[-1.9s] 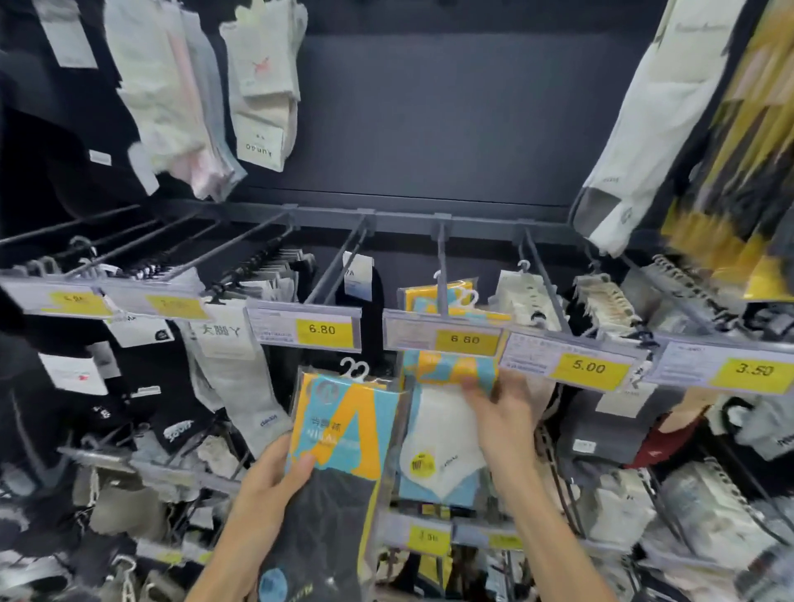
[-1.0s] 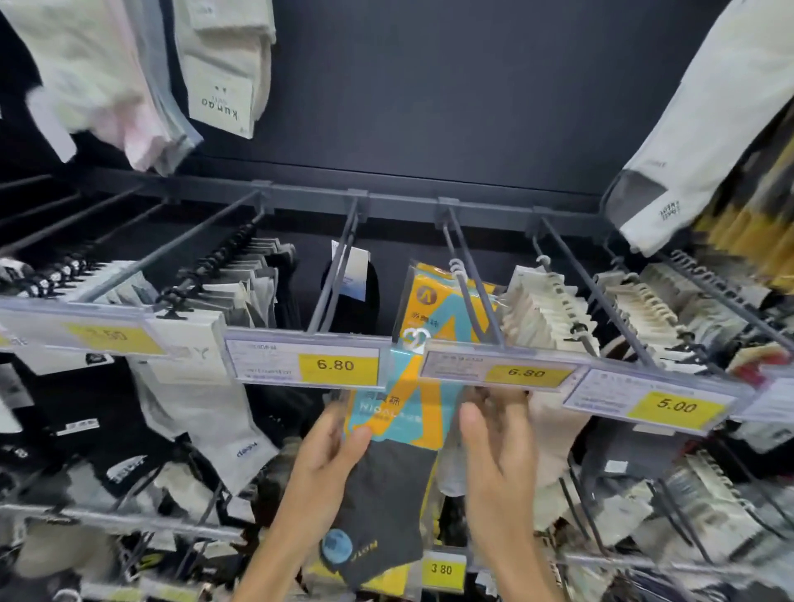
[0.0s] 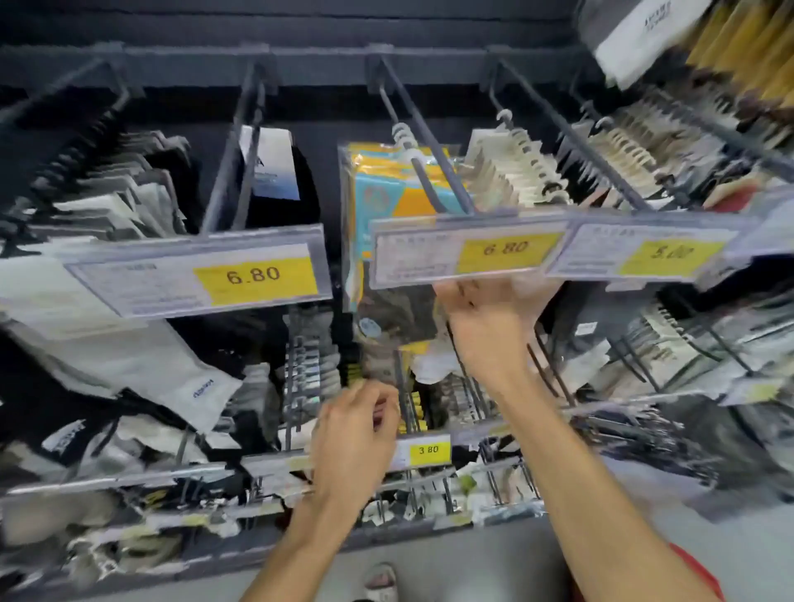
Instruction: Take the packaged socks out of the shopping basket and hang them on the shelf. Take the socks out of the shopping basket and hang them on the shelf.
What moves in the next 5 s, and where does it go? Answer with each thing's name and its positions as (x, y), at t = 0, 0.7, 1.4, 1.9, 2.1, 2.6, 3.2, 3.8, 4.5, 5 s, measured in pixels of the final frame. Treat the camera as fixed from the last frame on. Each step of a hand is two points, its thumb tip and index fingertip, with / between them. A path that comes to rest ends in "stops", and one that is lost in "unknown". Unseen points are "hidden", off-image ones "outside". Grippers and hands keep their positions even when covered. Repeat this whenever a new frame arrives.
packaged dark grey socks with blue-orange label: (397, 267) hidden hidden hidden hidden hidden (419, 236) stops
grey socks with 7A label: hidden outside outside outside outside outside outside outside (315, 398) (295, 317)
black socks with 7A label: hidden hidden hidden hidden hidden hidden hidden hidden (221, 460) (194, 458)
left hand: (391, 397)/(400, 396) outside outside/(669, 569) outside/(675, 583) outside/(730, 579) outside outside outside (237, 401)/(248, 374) (207, 432)/(240, 385)
right hand: (438, 282)/(431, 291) outside outside outside (753, 600)/outside outside outside outside (327, 281)/(331, 265) unknown

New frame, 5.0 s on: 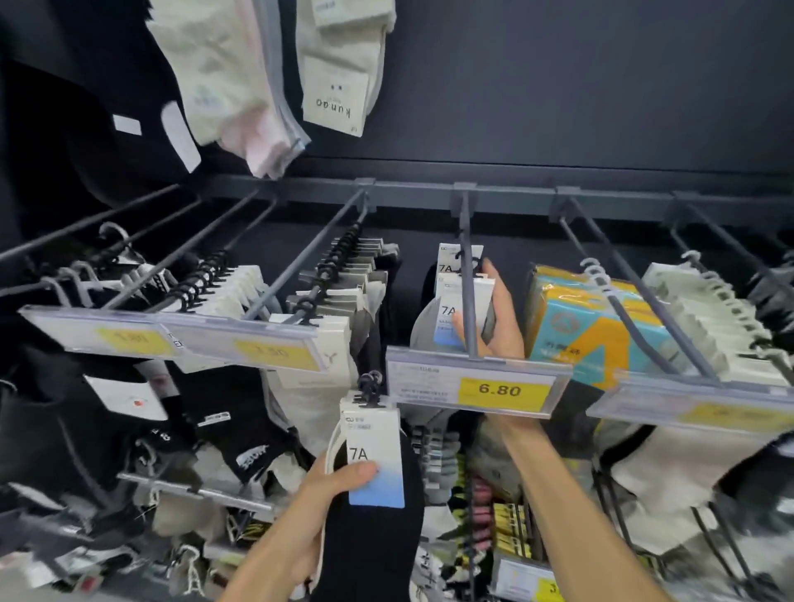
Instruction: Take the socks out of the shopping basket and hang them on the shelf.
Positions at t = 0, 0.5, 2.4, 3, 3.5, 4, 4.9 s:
grey socks with 7A label: (456, 408) (449, 339) (409, 339) stops
black socks with 7A label: (370, 521) (374, 510) (427, 356) (427, 356) hidden hidden hidden
cream socks with 7A label: hidden hidden (372, 501) (406, 514) (461, 411) (450, 379) (432, 383)
white socks with 7A label: hidden hidden hidden (359, 462) (379, 486) (381, 486) (461, 449)
left hand: (381, 500)/(392, 457) (408, 439)/(404, 414) (386, 436)/(390, 410) (398, 422)/(407, 408) (385, 424)/(379, 415) (375, 431)/(397, 425) (414, 448)/(422, 466)

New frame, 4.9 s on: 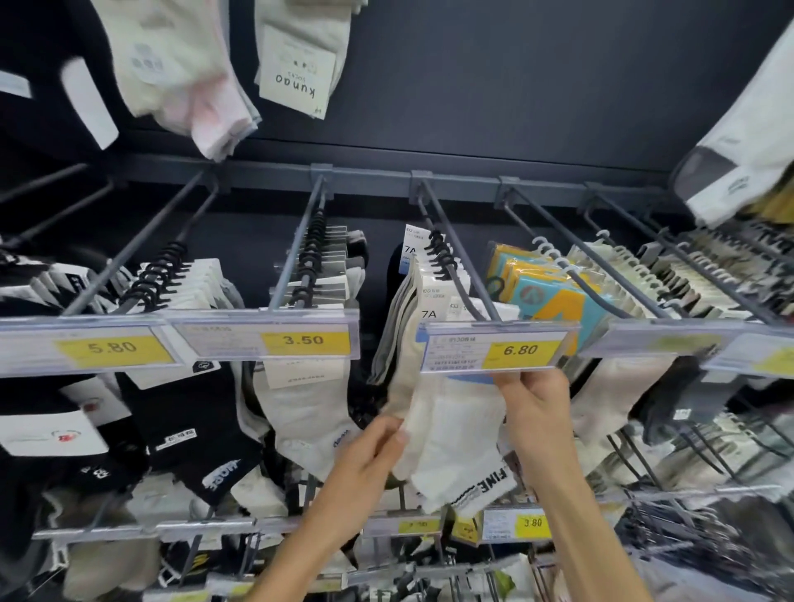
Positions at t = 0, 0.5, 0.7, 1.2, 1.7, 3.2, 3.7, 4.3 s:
white socks with 7A label: (459, 416) (438, 381) (436, 391) hidden hidden hidden hidden hidden
left hand: (408, 426)/(416, 441) (414, 485)/(419, 490) (416, 479)/(424, 485) outside outside outside outside outside
right hand: (490, 349)/(481, 326) (468, 369)/(464, 370) (477, 408)/(482, 373) outside outside outside outside outside

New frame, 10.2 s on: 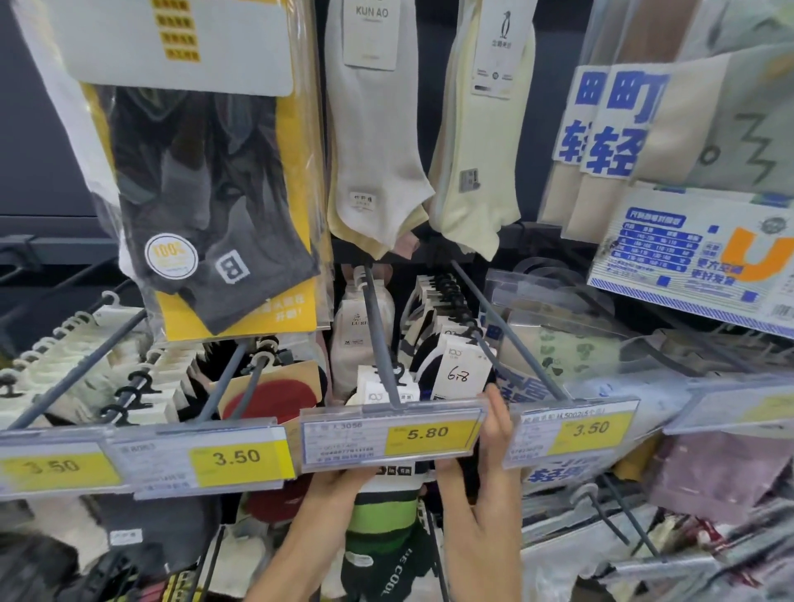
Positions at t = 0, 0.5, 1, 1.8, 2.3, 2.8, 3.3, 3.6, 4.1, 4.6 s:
green striped socks: (385, 515) (412, 513) (415, 514) (456, 496) (452, 455) (444, 375) (444, 375) (444, 375) hidden hidden
black and grey striped socks: hidden hidden hidden (377, 489) (387, 494) (417, 496) (456, 519) (469, 495) (459, 495) (459, 495)
left hand: (382, 455)/(372, 414) (391, 448)/(379, 411) (393, 441)/(379, 412) (363, 440)/(352, 413) (385, 456)/(368, 418) (414, 462)/(418, 431) (443, 489)/(453, 483) (424, 528)/(433, 534) (410, 584)/(423, 576) outside
right hand: (438, 438)/(479, 388) (443, 448)/(451, 425) (447, 449)/(449, 414) (494, 420)/(491, 387) (468, 390)/(475, 354) (475, 434)/(502, 379) (504, 430)/(509, 417) (504, 412)/(522, 365) (495, 525)/(509, 474) outside

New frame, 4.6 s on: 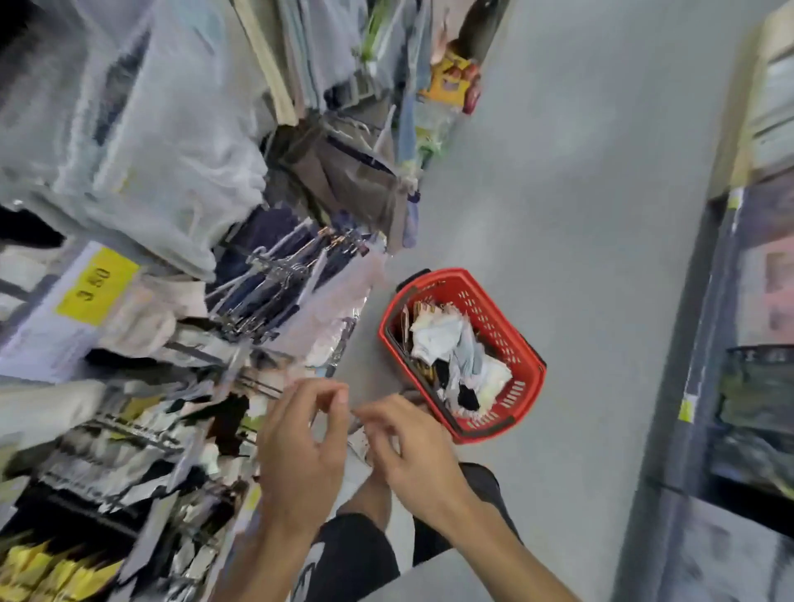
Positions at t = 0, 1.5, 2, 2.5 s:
bunch of pastel socks: (457, 350) (472, 334) (438, 276) hidden
left hand: (343, 389)/(350, 392) (472, 321)/(457, 307) (470, 279)/(449, 257) unknown
right hand: (373, 423)/(352, 411) (468, 316)/(474, 313) unknown

